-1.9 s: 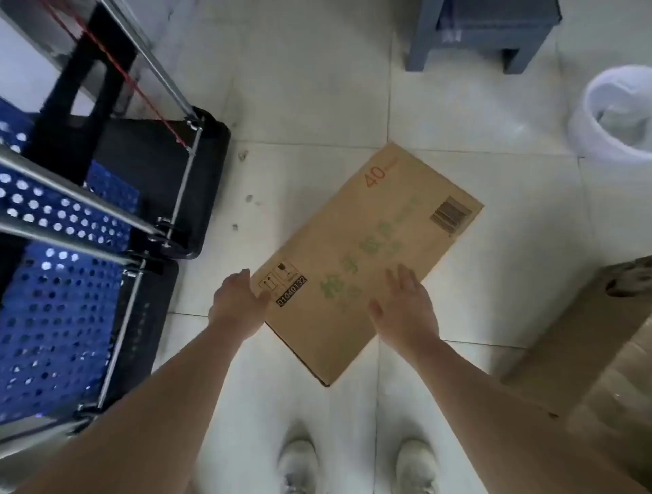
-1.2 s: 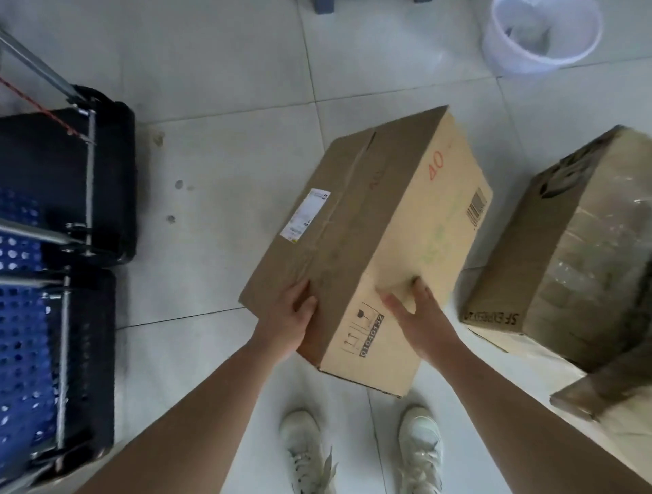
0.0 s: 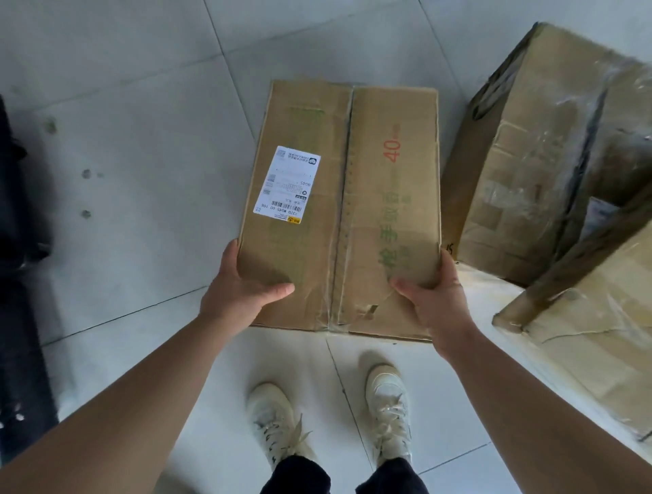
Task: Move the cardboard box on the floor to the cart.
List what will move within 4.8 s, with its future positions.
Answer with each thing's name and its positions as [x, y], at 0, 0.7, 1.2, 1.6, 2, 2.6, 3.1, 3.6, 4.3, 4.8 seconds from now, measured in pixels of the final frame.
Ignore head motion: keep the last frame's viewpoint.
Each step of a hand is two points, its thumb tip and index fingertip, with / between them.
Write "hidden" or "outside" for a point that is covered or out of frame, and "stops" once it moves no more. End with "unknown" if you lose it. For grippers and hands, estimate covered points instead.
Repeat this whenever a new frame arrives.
cardboard box with green lettering and red 40: [344, 209] hidden hidden hidden hidden hidden hidden hidden outside outside

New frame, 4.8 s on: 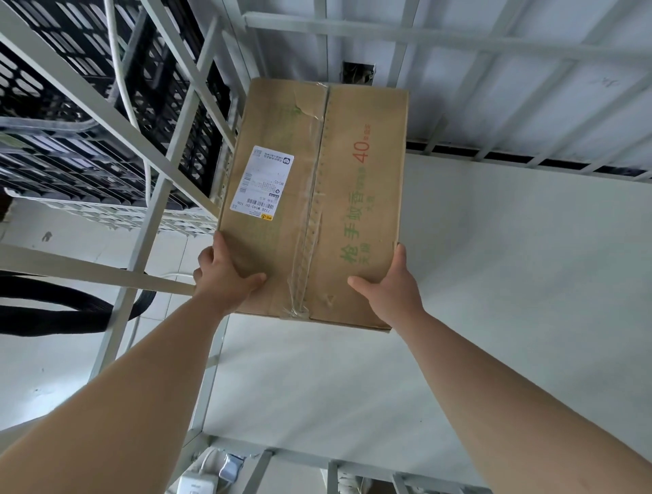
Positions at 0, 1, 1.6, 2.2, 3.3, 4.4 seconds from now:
left hand: [263, 273]/[216, 230] [312, 189]/[310, 155] unknown
right hand: [351, 276]/[396, 241] [456, 225]/[479, 223] unknown

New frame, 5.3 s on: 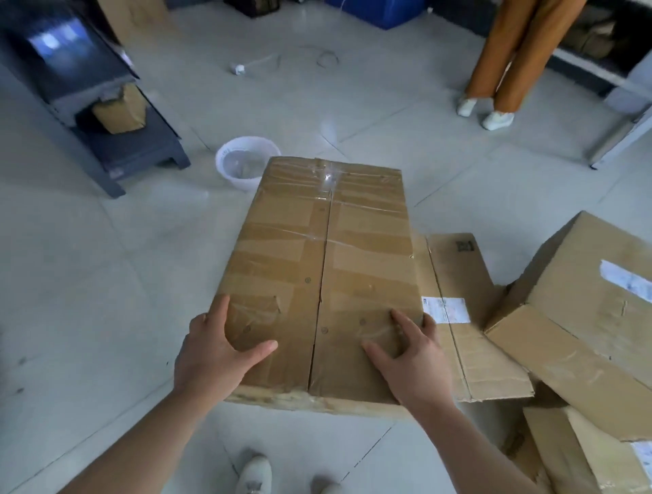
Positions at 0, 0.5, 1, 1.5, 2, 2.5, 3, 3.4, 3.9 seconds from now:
flat taped cardboard box without label: [326, 280] outside hidden hidden hidden hidden hidden hidden hidden
left hand: [277, 340]/[226, 292] outside unknown
right hand: [364, 341]/[391, 307] [133, 407]/[185, 291] unknown

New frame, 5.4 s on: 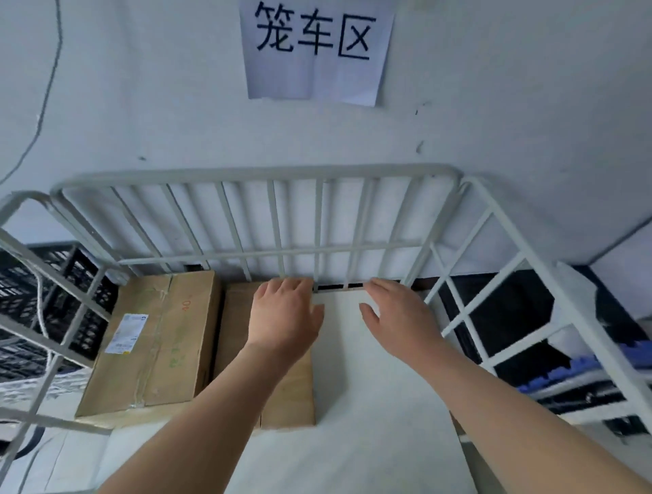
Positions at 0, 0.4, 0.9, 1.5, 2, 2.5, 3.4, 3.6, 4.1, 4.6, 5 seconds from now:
left hand: [322, 300]/[310, 286] [507, 411]/[480, 358] unknown
right hand: [365, 304]/[367, 293] [597, 431]/[589, 414] unknown

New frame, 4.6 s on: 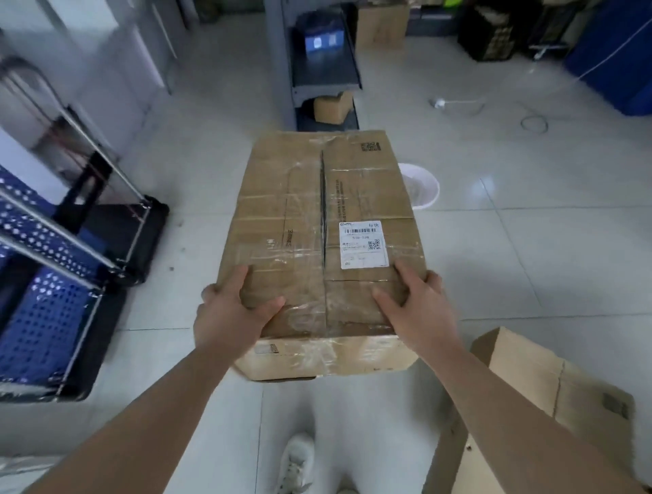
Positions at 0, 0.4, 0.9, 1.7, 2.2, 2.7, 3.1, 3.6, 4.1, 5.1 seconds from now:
worn taped SF Express cardboard box: [324, 250] [90, 279] hidden hidden hidden outside outside outside outside outside
left hand: [283, 295]/[247, 264] outside unknown
right hand: [376, 287]/[397, 255] [206, 309]/[225, 224] unknown

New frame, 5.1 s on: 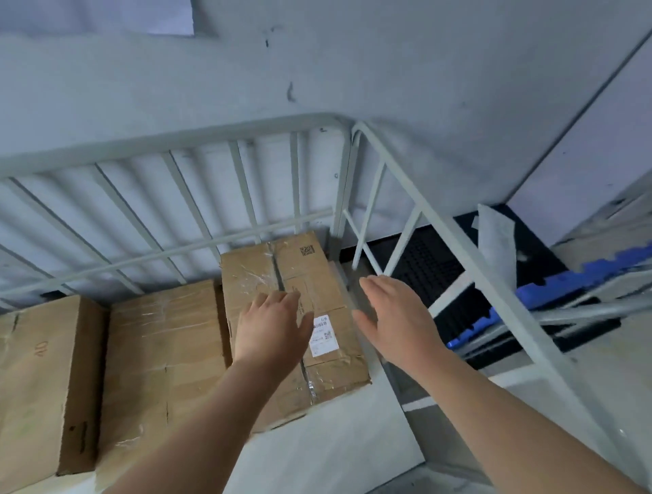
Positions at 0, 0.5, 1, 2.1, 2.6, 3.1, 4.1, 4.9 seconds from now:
left hand: [312, 306]/[301, 295] outside unknown
right hand: [354, 308]/[362, 280] outside unknown

